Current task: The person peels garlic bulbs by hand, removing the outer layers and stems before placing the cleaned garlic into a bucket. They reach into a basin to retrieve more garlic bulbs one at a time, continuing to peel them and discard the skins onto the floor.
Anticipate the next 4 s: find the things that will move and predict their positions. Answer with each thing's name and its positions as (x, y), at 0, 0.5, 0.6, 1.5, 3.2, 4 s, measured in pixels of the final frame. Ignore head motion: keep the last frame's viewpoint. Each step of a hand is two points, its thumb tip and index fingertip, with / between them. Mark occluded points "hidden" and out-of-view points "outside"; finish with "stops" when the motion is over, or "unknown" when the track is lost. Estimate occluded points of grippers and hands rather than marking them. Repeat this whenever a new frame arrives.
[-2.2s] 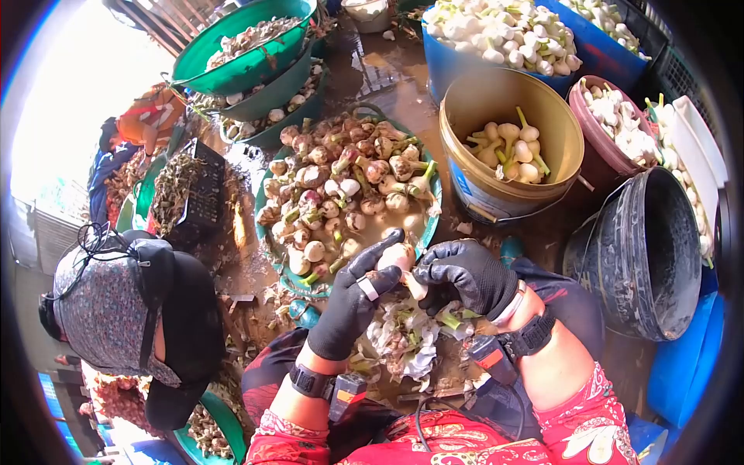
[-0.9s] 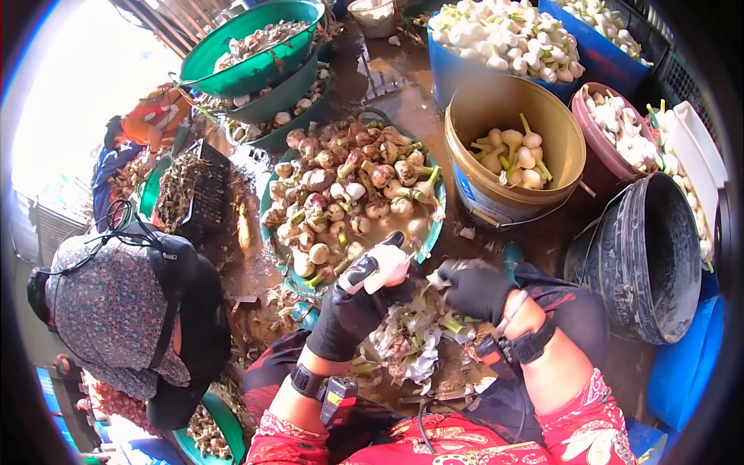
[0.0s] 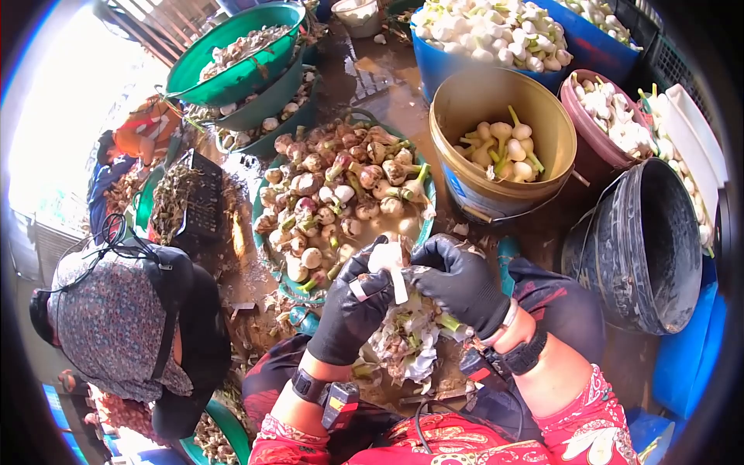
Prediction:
garlic bulb with short pale stem: (388, 259) (401, 267) (394, 262) (411, 275) (477, 106) (523, 155)
left hand: (378, 277)/(385, 244) (392, 285)/(396, 252) (388, 279)/(391, 248) (409, 291)/(413, 264) (425, 151)/(429, 127) (406, 284)/(402, 269)
right hand: (410, 269)/(412, 268) (438, 247)/(438, 248) (430, 246)/(429, 244) (438, 252)/(439, 247) (452, 292)/(445, 269) (451, 248)/(457, 254)

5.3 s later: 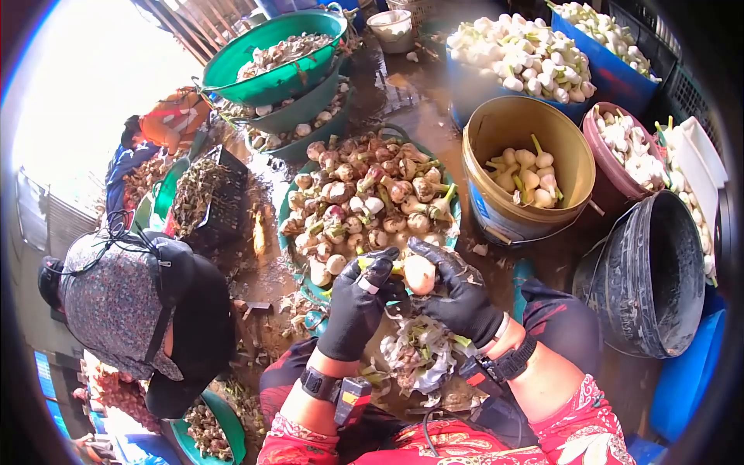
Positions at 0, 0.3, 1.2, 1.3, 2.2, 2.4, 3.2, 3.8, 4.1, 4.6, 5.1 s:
garlic bulb with light green stem: (417, 273) (423, 272) (419, 335) (420, 324) (401, 279) (396, 271) (436, 272) (430, 264) (548, 161) hidden hidden
left hand: (382, 268)/(391, 254) (396, 262)/(402, 253) (415, 307)/(423, 274) (407, 299)/(405, 266) (372, 277)/(375, 264) (363, 269)/(367, 258) (405, 261)/(413, 258) (407, 260)/(415, 248) (407, 214)/(403, 190) (346, 273)/(343, 255) (371, 272)/(360, 260)
right hand: (411, 302)/(415, 245) (412, 297)/(418, 253) (423, 318)/(407, 329) (433, 297)/(412, 314) (427, 299)/(418, 286) (429, 348)/(424, 320) (450, 285)/(449, 266) (464, 324)/(470, 322) (458, 314)/(459, 294) (443, 317)/(446, 292) (431, 310)/(432, 287)

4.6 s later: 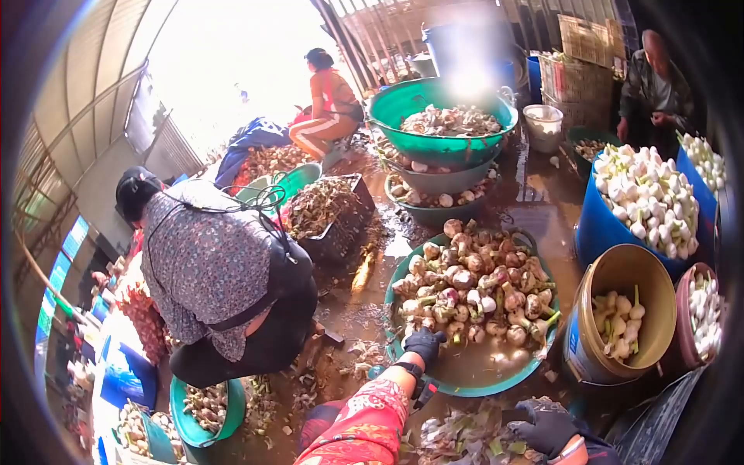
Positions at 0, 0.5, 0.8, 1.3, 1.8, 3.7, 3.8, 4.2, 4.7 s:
garlic bulb with green stem: hidden (457, 358) (515, 376) (504, 383) (519, 378) (479, 356) (482, 358) (600, 284) (645, 332)
left hand: (435, 354)/(440, 337) (459, 364)/(454, 348) (506, 388)/(518, 362) (504, 379)/(508, 375) (502, 384)/(510, 382) (477, 354)/(484, 360) (477, 351)/(488, 357) (546, 317)/(553, 309) (443, 374)/(439, 367)
right hand: (510, 429)/(520, 409) (504, 420)/(512, 401) (525, 380)/(522, 365) (506, 406)/(519, 372) (510, 400)/(528, 371) (559, 399)/(562, 377) (587, 393)/(583, 375) (523, 444)/(518, 426) (514, 435)/(519, 408)

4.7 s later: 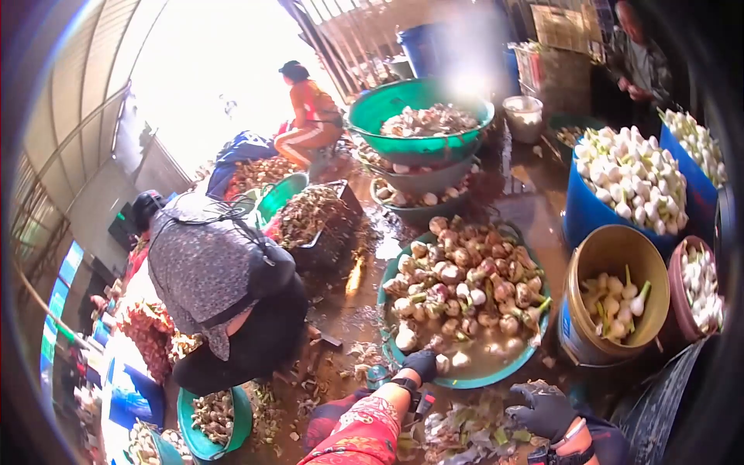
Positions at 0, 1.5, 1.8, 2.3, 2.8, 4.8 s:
large garlic bulb with green stem: (439, 363) (504, 368) (503, 372) (494, 408) (500, 395) (529, 378)
left hand: (438, 365)/(434, 359) (486, 364)/(493, 355) (483, 367)/(490, 359) (490, 393)/(496, 371) (486, 379)/(493, 374) (482, 382)/(479, 379)
right hand: (509, 420)/(512, 393) (499, 391)/(514, 348) (512, 379)/(508, 357) (512, 391)/(502, 403) (506, 383)/(500, 374) (526, 387)/(533, 369)

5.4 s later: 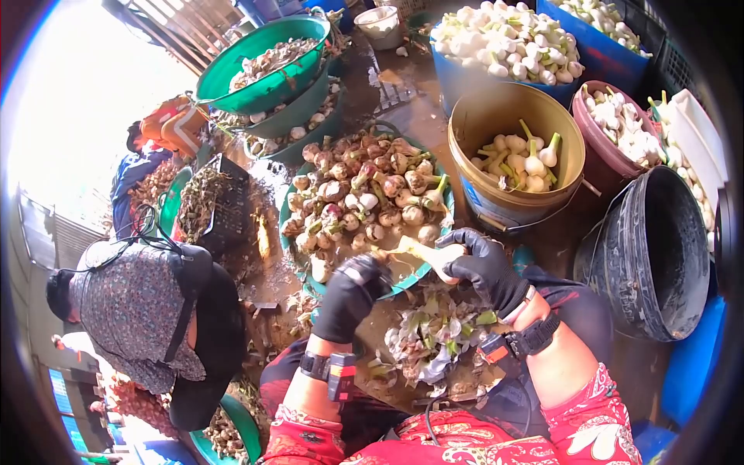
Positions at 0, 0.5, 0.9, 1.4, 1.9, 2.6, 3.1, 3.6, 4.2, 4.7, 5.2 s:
large garlic bulb with green stem: (445, 260) (416, 264) (419, 258) (425, 274) (423, 262) (420, 261) (382, 254) (551, 112) (529, 169) stops
garlic bulb with yellow-green stem: hidden hidden hidden hidden hidden hidden hidden hidden (403, 258) (412, 260) (431, 260)
left hand: (376, 272)/(384, 270) (399, 274)/(402, 270) (388, 257)/(394, 250) (392, 267)/(396, 261) (393, 270)/(398, 264) (387, 270)/(391, 247) (341, 249)/(363, 244) (400, 237)/(401, 228) (406, 267)/(408, 258) (377, 257)/(387, 242) (363, 251)/(373, 248)
right hand: (447, 265)/(438, 246) (421, 271)/(412, 259) (414, 270)/(412, 231) (427, 248)/(403, 270) (425, 249)/(409, 258) (407, 267)/(408, 237) (423, 320)/(422, 312) (435, 296)/(437, 276) (433, 266)/(436, 246) (412, 278)/(411, 241) (429, 278)/(426, 244)

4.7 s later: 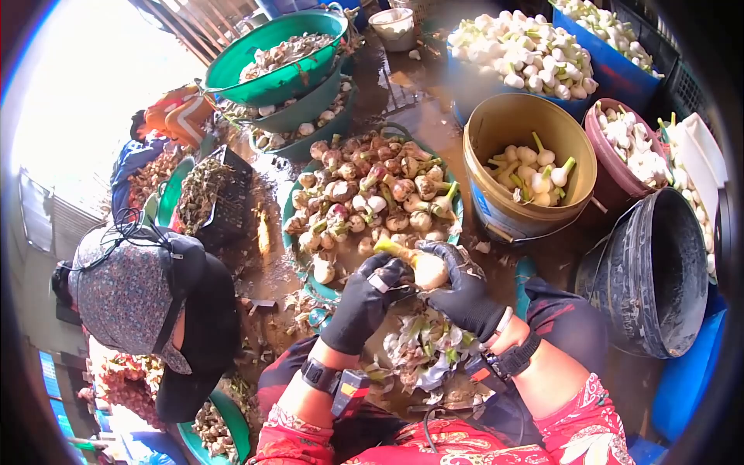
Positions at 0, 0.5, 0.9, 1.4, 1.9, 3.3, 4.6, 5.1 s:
garlic bulb with yellow-green stem: (427, 269) (445, 271) (439, 272) (436, 276) (433, 275) (433, 288) (414, 252) (560, 152)
left hand: (392, 264)/(401, 248) (377, 258)/(387, 255) (414, 266)/(419, 264) (410, 272)/(416, 268) (411, 273)/(418, 272) (397, 276)/(404, 279) (398, 264)/(401, 247) (422, 259)/(419, 260)
right hand: (425, 287)/(426, 249) (441, 287)/(441, 253) (442, 284)/(437, 253) (446, 273)/(437, 254) (455, 254)/(431, 255) (449, 289)/(431, 288) (473, 247)/(471, 256) (479, 252)/(479, 259)

